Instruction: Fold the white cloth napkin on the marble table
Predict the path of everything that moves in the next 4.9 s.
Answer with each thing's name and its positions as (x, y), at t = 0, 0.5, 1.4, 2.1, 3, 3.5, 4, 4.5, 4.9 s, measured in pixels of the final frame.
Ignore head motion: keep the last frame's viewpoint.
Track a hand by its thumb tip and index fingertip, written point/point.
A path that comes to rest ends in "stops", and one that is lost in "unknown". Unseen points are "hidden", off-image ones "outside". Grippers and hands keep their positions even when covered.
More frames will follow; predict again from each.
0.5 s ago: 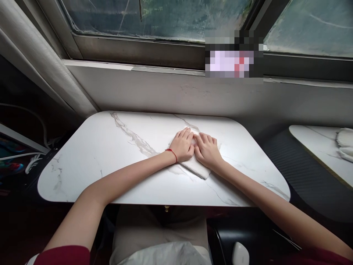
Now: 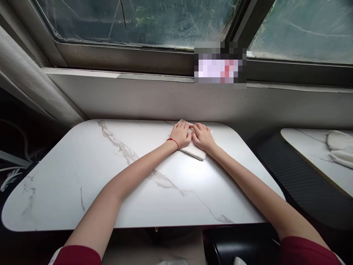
folded white cloth napkin: (191, 141) (193, 139) (194, 143) (215, 176) (217, 138) (217, 139) (223, 142) (253, 183) (246, 179)
left hand: (188, 132)/(189, 127) (191, 129)/(192, 125) (192, 137)/(193, 130) (217, 166)/(215, 153) (217, 131)/(217, 126) (217, 131)/(219, 127) (223, 135)/(226, 132) (255, 170)/(257, 166) (250, 164)/(252, 161)
right hand: (193, 133)/(189, 127) (195, 130)/(191, 124) (196, 136)/(193, 131) (222, 165)/(216, 155) (221, 132)/(217, 128) (222, 132)/(218, 128) (228, 137)/(225, 132) (256, 174)/(258, 165) (251, 167)/(254, 160)

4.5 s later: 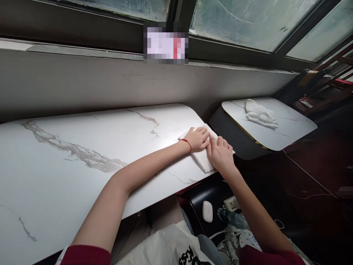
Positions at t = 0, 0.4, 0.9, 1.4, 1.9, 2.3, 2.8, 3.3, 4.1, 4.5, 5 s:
folded white cloth napkin: (206, 149) (202, 148) (180, 125) (170, 119) (168, 121) (166, 137) (164, 174) (129, 139) (115, 130) (113, 133) (91, 179)
left hand: (206, 139)/(207, 135) (203, 135)/(204, 133) (177, 117)/(179, 114) (166, 110)/(169, 108) (164, 113)/(167, 111) (164, 128)/(168, 124) (161, 162)/(165, 150) (121, 132)/(125, 125) (107, 124)/(108, 116) (105, 128)/(107, 119) (80, 172)/(85, 155)
right hand: (207, 142)/(208, 135) (203, 138)/(205, 132) (180, 119)/(179, 114) (170, 112)/(170, 107) (170, 115)/(170, 110) (168, 130)/(170, 124) (162, 164)/(166, 151) (123, 133)/(127, 124) (114, 120)/(110, 115) (112, 124)/(111, 119) (84, 169)/(86, 154)

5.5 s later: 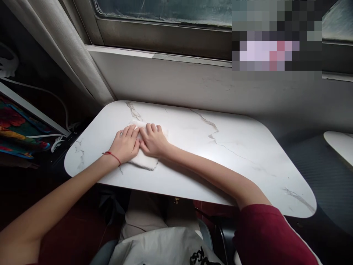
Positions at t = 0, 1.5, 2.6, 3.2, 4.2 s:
folded white cloth napkin: (142, 149) (140, 117) (106, 161) (133, 126) (148, 117)
left hand: (137, 139)/(140, 130) (137, 111)/(137, 105) (101, 160)/(97, 141) (130, 121)/(130, 112) (145, 111)/(145, 103)
right hand: (139, 141)/(141, 131) (139, 110)/(140, 104) (98, 156)/(100, 147) (132, 118)/(133, 114) (149, 110)/(150, 107)

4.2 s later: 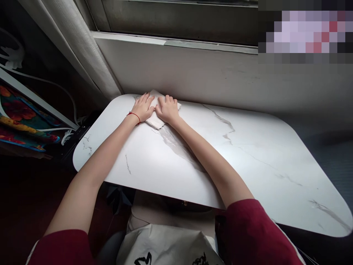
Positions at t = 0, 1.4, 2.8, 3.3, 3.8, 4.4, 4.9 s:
folded white cloth napkin: (157, 113) (163, 143) (198, 116) (200, 124) (213, 152) (220, 131) (221, 122)
left hand: (153, 106)/(154, 97) (162, 139)/(157, 124) (199, 111)/(198, 105) (199, 118)/(201, 109) (216, 146)/(215, 131) (222, 127)/(224, 118) (222, 116)/(223, 109)
right hand: (157, 105)/(159, 101) (166, 135)/(163, 127) (204, 109)/(200, 103) (204, 117)/(203, 111) (221, 143)/(218, 132) (226, 125)/(224, 116) (227, 115)/(224, 108)

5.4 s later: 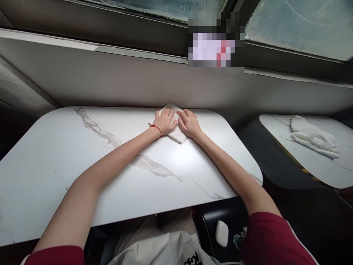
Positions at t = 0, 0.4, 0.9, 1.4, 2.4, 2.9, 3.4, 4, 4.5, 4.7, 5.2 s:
folded white cloth napkin: (176, 124) (182, 134) (205, 165) (219, 180) (204, 138) (205, 127) (206, 126) (208, 133) (231, 157) (217, 137) (198, 121)
left hand: (175, 121)/(175, 113) (180, 130)/(180, 121) (200, 160)/(205, 151) (211, 185)/(220, 174) (205, 142)/(204, 130) (204, 131)/(204, 121) (204, 130)/(205, 120) (208, 137)/(209, 126) (230, 164)/(229, 148) (215, 143)/(214, 130) (196, 127)/(196, 116)
right hand: (179, 120)/(176, 113) (184, 129)/(182, 122) (204, 151)/(203, 149) (219, 176)/(219, 163) (204, 132)/(201, 125) (205, 122)/(203, 117) (206, 121)/(203, 117) (210, 128)/(208, 122) (230, 151)/(226, 141) (216, 131)/(212, 126) (200, 115)/(198, 112)

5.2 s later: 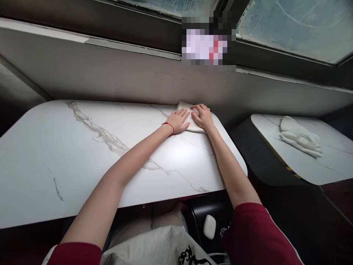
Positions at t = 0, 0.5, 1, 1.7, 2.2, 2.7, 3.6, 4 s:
folded white cloth napkin: (191, 119) (196, 159) (180, 156) (149, 120) (150, 121) (134, 159) (124, 150) (141, 119)
left hand: (188, 124)/(189, 114) (193, 168)/(193, 155) (178, 161)/(180, 150) (147, 121)/(143, 109) (146, 121)/(143, 110) (124, 158)/(127, 141) (114, 146)/(112, 129) (137, 115)/(133, 105)
right hand: (193, 113)/(191, 110) (199, 155)/(195, 142) (183, 150)/(179, 138) (148, 115)/(147, 110) (148, 116)/(148, 111) (130, 152)/(134, 143) (124, 160)/(112, 144) (144, 123)/(139, 112)

